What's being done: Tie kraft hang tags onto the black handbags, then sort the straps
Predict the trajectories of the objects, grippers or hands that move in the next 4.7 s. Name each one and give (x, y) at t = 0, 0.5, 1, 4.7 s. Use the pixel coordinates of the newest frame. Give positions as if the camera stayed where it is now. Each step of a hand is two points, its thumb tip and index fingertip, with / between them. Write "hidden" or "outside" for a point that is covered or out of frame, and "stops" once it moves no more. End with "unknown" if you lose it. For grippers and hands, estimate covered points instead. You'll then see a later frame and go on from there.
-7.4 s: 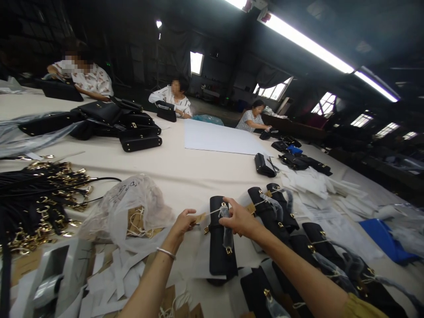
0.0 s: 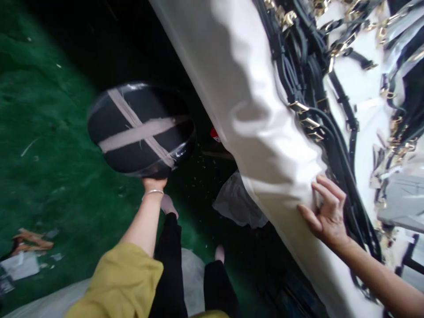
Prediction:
black round stool with taped cross: (141, 130) (170, 206) (187, 208) hidden
left hand: (142, 169)/(154, 158) (172, 231)/(179, 227) (196, 205)/(176, 187) unknown
right hand: (296, 203)/(315, 183) (294, 200)/(312, 183) (288, 200)/(302, 179) (351, 196)/(344, 183)

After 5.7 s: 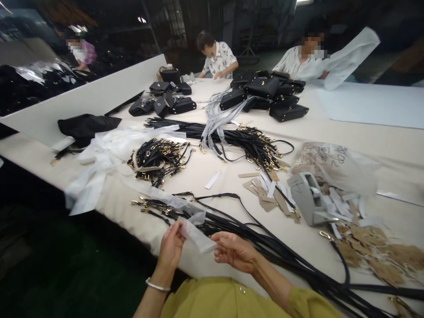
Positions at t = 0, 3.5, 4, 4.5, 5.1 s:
translucent plastic sleeve: (195, 234) hidden (204, 214) (189, 216) (187, 227)
black strap with gold clasps: hidden hidden (246, 236) (206, 212) (208, 223)
right hand: (217, 243)/(212, 241) (206, 220)/(209, 222) (210, 211)/(211, 213) (201, 213)/(205, 214) (204, 224)/(201, 225)

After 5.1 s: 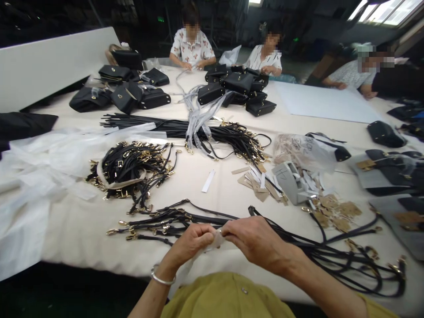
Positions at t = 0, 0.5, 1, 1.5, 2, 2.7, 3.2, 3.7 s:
translucent plastic sleeve: (207, 246) (204, 250) (207, 249) (212, 255) (224, 252) (224, 252) (230, 253) (225, 254)
black strap with gold clasps: (229, 234) (232, 240) (234, 240) (234, 241) (238, 243) (241, 253) (239, 249) (241, 249)
left hand: (215, 234)/(217, 244) (212, 243)/(211, 246) (215, 242)/(211, 243) (227, 238)/(224, 242) (230, 251)/(226, 246) (228, 248)/(221, 244) (237, 252)/(229, 244) (232, 251)/(224, 248)
right hand: (228, 238)/(222, 238) (247, 257)/(249, 254) (249, 240)/(241, 234) (242, 242)/(233, 238) (247, 241)/(244, 243) (253, 261)/(255, 267) (244, 251)/(248, 256) (256, 258)/(255, 266)

